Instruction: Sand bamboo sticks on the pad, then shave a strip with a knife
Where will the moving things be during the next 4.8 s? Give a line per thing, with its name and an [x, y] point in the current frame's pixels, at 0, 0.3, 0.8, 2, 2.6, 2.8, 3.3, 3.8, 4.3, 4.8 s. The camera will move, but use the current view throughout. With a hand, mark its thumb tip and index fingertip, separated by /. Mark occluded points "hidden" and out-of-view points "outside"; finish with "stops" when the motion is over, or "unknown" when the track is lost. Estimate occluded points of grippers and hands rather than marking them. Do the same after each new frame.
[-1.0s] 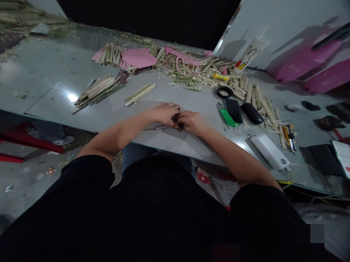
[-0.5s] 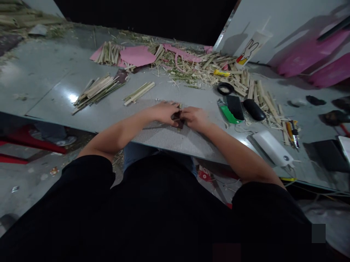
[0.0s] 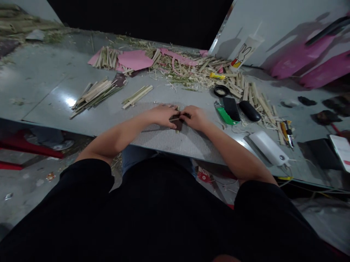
thin bamboo stick: [182, 117] [182, 117] [182, 118] [183, 116] [182, 118] [181, 123] [181, 120] [183, 115] [183, 110] [184, 106]
left hand: [176, 128]/[180, 117] [176, 128]/[182, 115] [177, 128]/[181, 115] [176, 128]/[181, 114] [175, 128]/[181, 114] [176, 129]/[181, 115] [175, 128]/[181, 113] [175, 127]/[181, 113] [176, 110]/[175, 110] [177, 100]/[172, 107]
right hand: [181, 117]/[179, 119] [181, 115]/[183, 117] [181, 116]/[183, 117] [181, 117]/[182, 119] [182, 118]/[182, 121] [182, 120]/[181, 122] [184, 119]/[182, 121] [186, 114]/[185, 115] [190, 111]/[188, 111] [192, 105]/[189, 108]

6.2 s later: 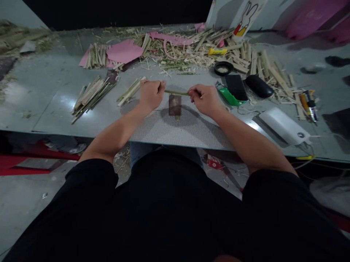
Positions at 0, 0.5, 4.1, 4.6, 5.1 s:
thin bamboo stick: [178, 92] [192, 86] [184, 106] [183, 105] [185, 103]
left hand: [166, 80]/[163, 93] [176, 94]/[174, 103] unknown
right hand: [186, 90]/[187, 95] [191, 81]/[191, 86] [179, 109]/[186, 108] [179, 108]/[187, 108] [181, 102]/[186, 104]

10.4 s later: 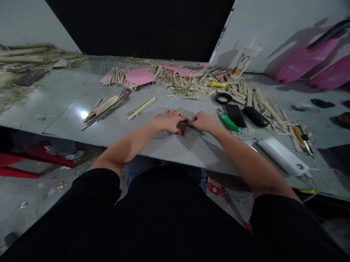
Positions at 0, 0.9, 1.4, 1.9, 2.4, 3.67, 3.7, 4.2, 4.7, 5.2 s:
thin bamboo stick: [189, 122] [190, 123] [187, 127] [188, 128] [188, 123] [186, 128] [187, 126] [187, 130] [184, 133] [183, 130]
right hand: [186, 126]/[192, 130] [186, 127]/[193, 130] [189, 128]/[186, 131] [189, 127]/[185, 131] [190, 125]/[186, 129] [186, 128]/[184, 131] stops

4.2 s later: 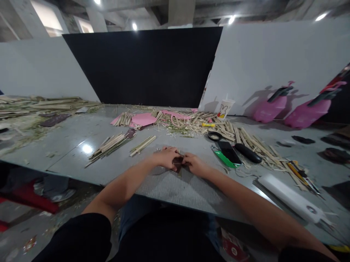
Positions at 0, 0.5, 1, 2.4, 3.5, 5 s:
right hand: [186, 164]/[182, 167] [184, 165]/[180, 168] [183, 164]/[180, 167] [183, 166]/[177, 164] [189, 160]/[189, 163] [186, 165]/[184, 167]

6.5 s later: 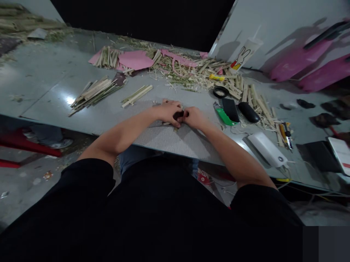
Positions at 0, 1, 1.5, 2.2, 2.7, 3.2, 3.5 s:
thin bamboo stick: [176, 122] [175, 124] [182, 116] [180, 122] [181, 122] [185, 119] [186, 121]
dark brown sandpaper pad: [179, 116] [180, 116] [180, 116] [183, 117] [183, 117] [182, 121] [181, 123]
left hand: [179, 126]/[180, 117] [179, 127]/[183, 112] [180, 128]/[186, 106] [179, 124]/[187, 107] [180, 124]/[182, 115] unknown
right hand: [180, 117]/[187, 117] [178, 117]/[183, 107] [181, 114]/[189, 101] [179, 116]/[186, 112] [181, 117]/[186, 113] [184, 117]/[185, 116] [185, 119]/[184, 118]

